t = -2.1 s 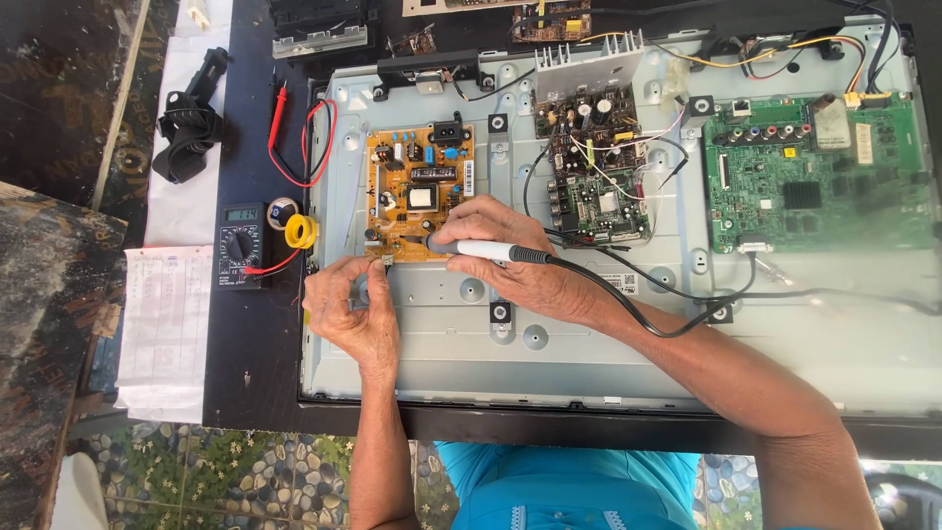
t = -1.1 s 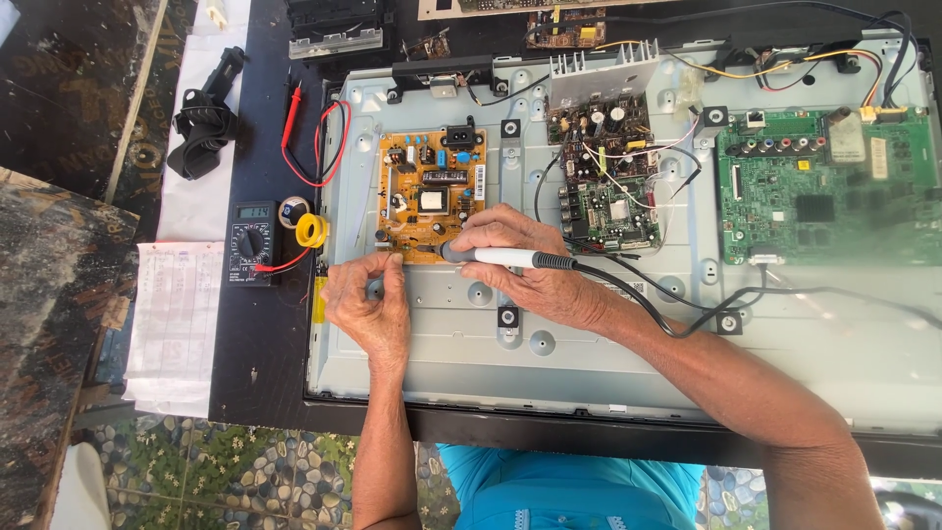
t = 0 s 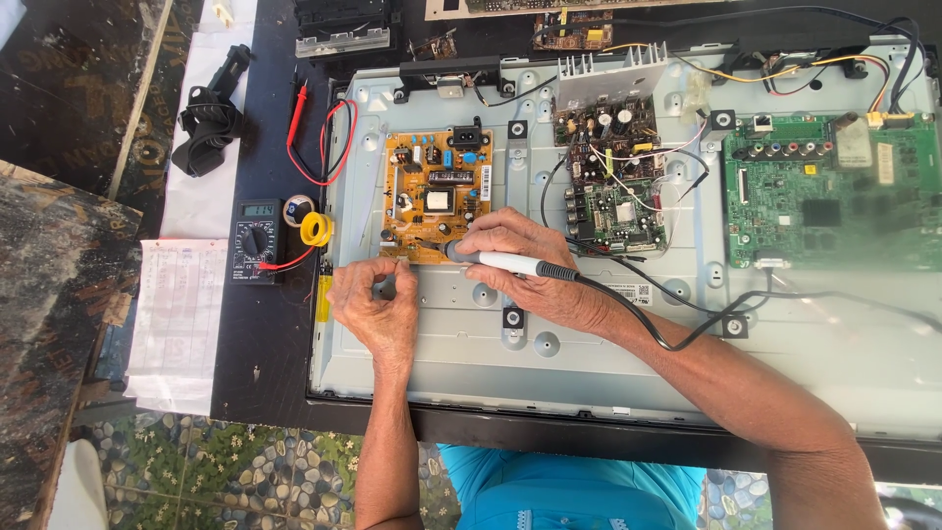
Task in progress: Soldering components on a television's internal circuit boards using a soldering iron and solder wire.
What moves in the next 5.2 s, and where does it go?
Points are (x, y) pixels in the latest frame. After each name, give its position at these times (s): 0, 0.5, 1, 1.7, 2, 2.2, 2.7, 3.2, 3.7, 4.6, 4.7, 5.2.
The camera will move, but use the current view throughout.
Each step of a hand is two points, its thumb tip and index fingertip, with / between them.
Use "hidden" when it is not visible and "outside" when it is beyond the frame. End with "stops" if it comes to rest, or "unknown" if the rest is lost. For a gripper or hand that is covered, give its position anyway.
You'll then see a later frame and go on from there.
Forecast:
white and grey soldering iron: (503, 261) (509, 253) (510, 255) (508, 262) (506, 264) (506, 264) (505, 269) (503, 269) (508, 266) (504, 267) (504, 267) (567, 250)
right hand: (466, 264)/(460, 248) (470, 259)/(465, 243) (471, 259)/(466, 245) (469, 263)/(462, 250) (468, 267)/(461, 253) (467, 268)/(459, 252) (467, 273)/(459, 255) (467, 273)/(458, 255) (471, 268)/(462, 252) (466, 271)/(456, 252) (466, 270)/(457, 252) (512, 255)/(512, 230)

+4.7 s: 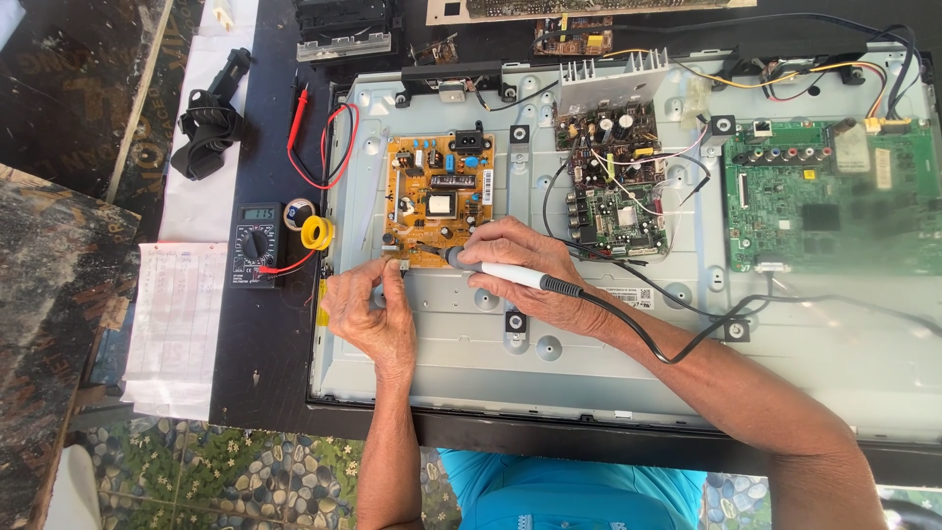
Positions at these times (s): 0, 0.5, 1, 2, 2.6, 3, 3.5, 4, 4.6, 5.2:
white and grey soldering iron: (506, 272) (570, 256) outside (745, 279) (743, 262) (755, 271) (890, 330) (703, 375) (691, 389) (693, 385)
thin piece of solder wire: hidden hidden hidden hidden hidden hidden (606, 281) (631, 307) (613, 312) (638, 331)
left hand: (390, 257)/(391, 265) (394, 267)/(391, 274) (543, 270)/(541, 273) (578, 271)/(577, 277) (578, 267)/(582, 274) (589, 267)/(586, 272) (598, 279)/(603, 276) (623, 321)/(618, 311) (608, 331)/(601, 324) (624, 347)/(621, 339)
right hand: (469, 275)/(460, 257) (515, 261)/(516, 235) (867, 300)/(860, 255) (695, 261)/(703, 245) (697, 242)/(706, 225) (699, 250)/(712, 233) (820, 295)/(809, 281) (662, 330)/(665, 304) (668, 338)/(659, 322) (661, 339)/(656, 323)

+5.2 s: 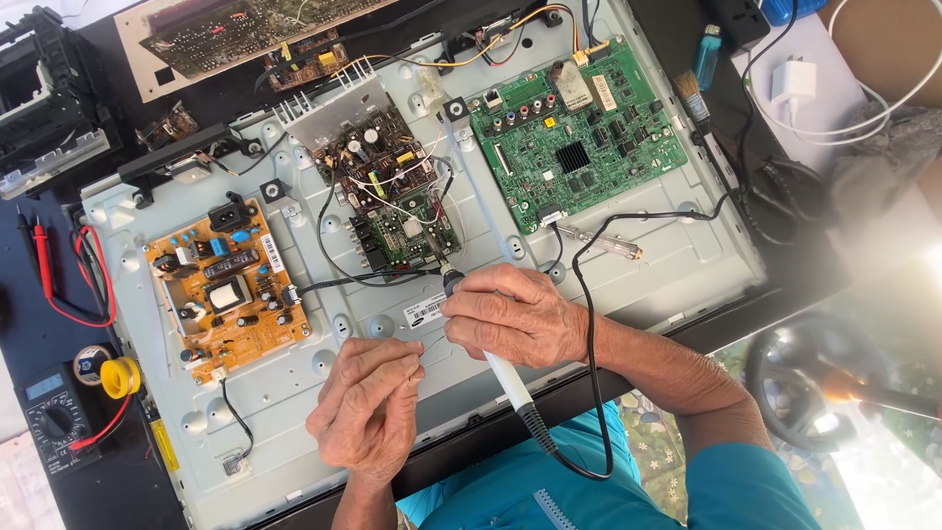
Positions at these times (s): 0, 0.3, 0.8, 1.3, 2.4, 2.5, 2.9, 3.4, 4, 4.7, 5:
white and grey soldering iron: (500, 368) (570, 338) (762, 273) (661, 276) (731, 116) (730, 114) (726, 93) (728, 146) (821, 212) (602, 145) (632, 88)
metal tweezers: (601, 240) (601, 240) (601, 240) (602, 242) (697, 92) (698, 90) (698, 88) (693, 144) hidden hidden hidden
thin piece of solder wire: (425, 347) (404, 348) (385, 350) (386, 360) (394, 351) (395, 350) (386, 355) (385, 353) (421, 298) (399, 222) (445, 169)
left hand: (417, 370)/(412, 363) (397, 365)/(390, 364) (372, 367)/(368, 367) (371, 380)/(368, 374) (380, 365)/(378, 362) (380, 365)/(378, 362) (368, 367)/(370, 365) (371, 365)/(370, 363) (414, 308)/(412, 306) (384, 218)/(385, 228) (436, 165)/(440, 182)
right hand: (456, 340)/(450, 324) (493, 340)/(493, 303) (705, 251)/(704, 236) (615, 258)/(632, 245) (725, 130)/(744, 146) (726, 128)/(744, 139) (717, 107)/(741, 132) (701, 163)/(719, 173) (880, 162)/(766, 138) (499, 155)/(506, 180) (547, 106)/(550, 85)

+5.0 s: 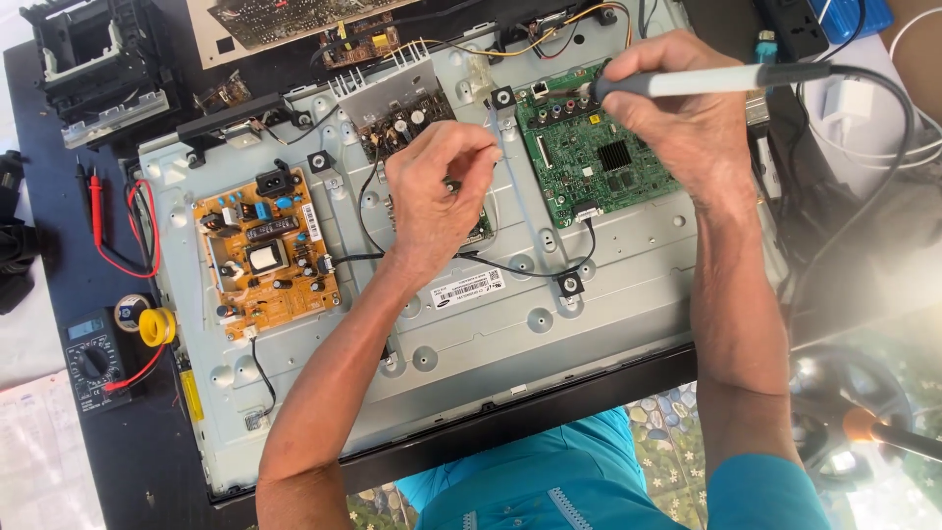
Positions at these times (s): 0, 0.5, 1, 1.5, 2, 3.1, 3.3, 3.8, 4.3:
white and grey soldering iron: (695, 82) (718, 94) (705, 111) (693, 111) (685, 115) (672, 126) (666, 132) stops
thin piece of solder wire: (500, 147) (548, 113) (560, 114) (558, 113) (560, 115) (551, 115) stops
left hand: (491, 143)/(494, 159) (537, 110)/(533, 117) (549, 108)/(544, 114) (551, 106)/(544, 115) (550, 108)/(546, 119) (545, 111)/(537, 119) stops
right hand: (604, 96)/(612, 74) (641, 84)/(650, 87) (629, 93)/(636, 100) (620, 97)/(626, 102) (614, 98)/(623, 102) (592, 110)/(612, 108) (585, 116)/(603, 109) stops

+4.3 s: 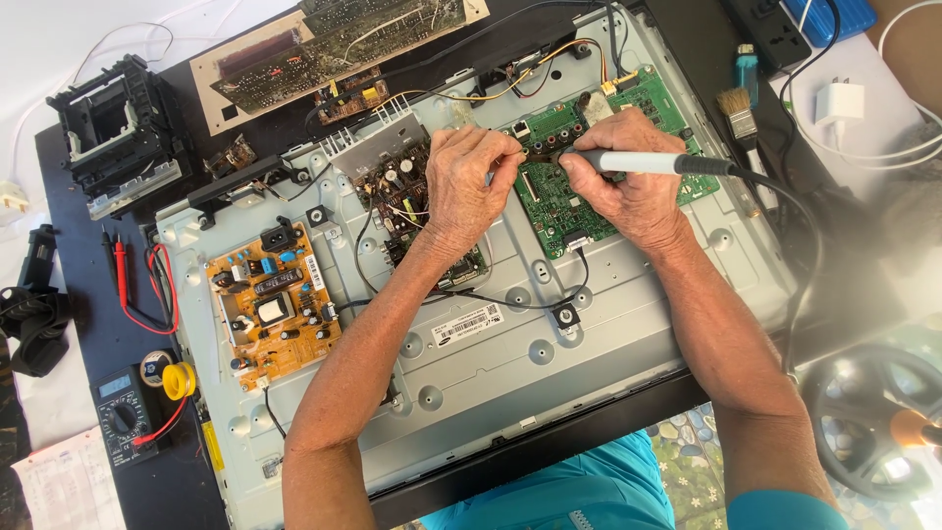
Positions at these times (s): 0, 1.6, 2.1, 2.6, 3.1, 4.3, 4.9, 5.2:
white and grey soldering iron: (634, 162) (647, 150) (644, 147) (656, 144) (670, 155) (650, 156) stops
thin piece of solder wire: (528, 155) (536, 149) (538, 146) (542, 140) (526, 153) (559, 140) stops
left hand: (523, 151)/(515, 158) (524, 144)/(520, 157) (524, 140)/(523, 154) (530, 136)/(530, 149) (515, 148)/(514, 163) (546, 135)/(546, 143) stops
right hand: (558, 151)/(577, 143) (578, 143)/(573, 149) (593, 142)/(598, 141) (595, 139)/(599, 142) (599, 131)/(609, 139) (588, 134)/(605, 138) stops

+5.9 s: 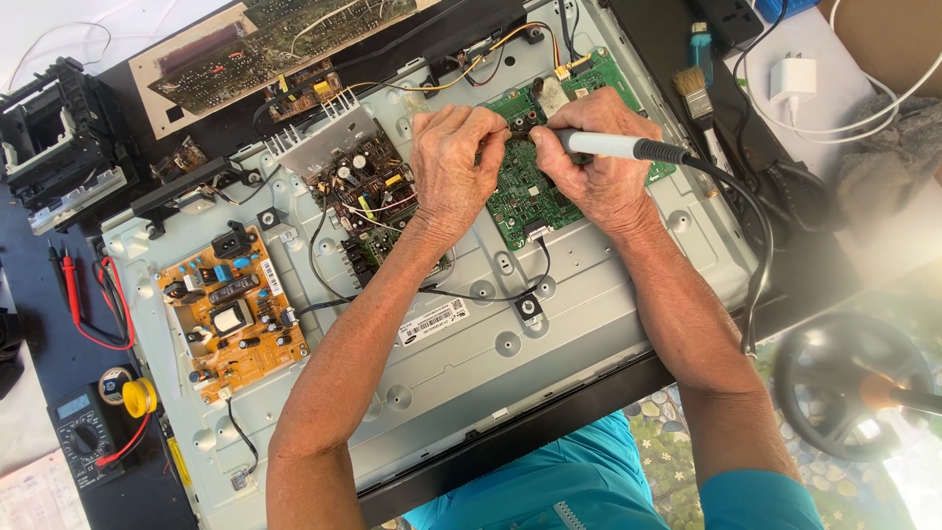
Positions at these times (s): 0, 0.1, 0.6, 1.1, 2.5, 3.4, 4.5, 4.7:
white and grey soldering iron: (598, 143) (595, 141) (600, 146) (622, 145) (612, 130) (614, 130) (575, 151) (524, 198)
thin piece of solder wire: (512, 132) (513, 133) (512, 133) (518, 133) (527, 125) (526, 124) (289, 243) (301, 258)
left hand: (500, 129)/(500, 138) (499, 128)/(500, 138) (498, 130)/(499, 138) (508, 129)/(506, 137) (521, 118)/(514, 129) (515, 118)/(512, 129) (277, 241)/(281, 252) (289, 255)/(293, 267)
right hand: (535, 123)/(555, 130) (535, 123)/(554, 130) (538, 118)/(556, 131) (562, 110)/(570, 123) (558, 104)/(570, 114) (559, 102)/(571, 115) (492, 161)/(503, 127) (444, 218)/(446, 181)

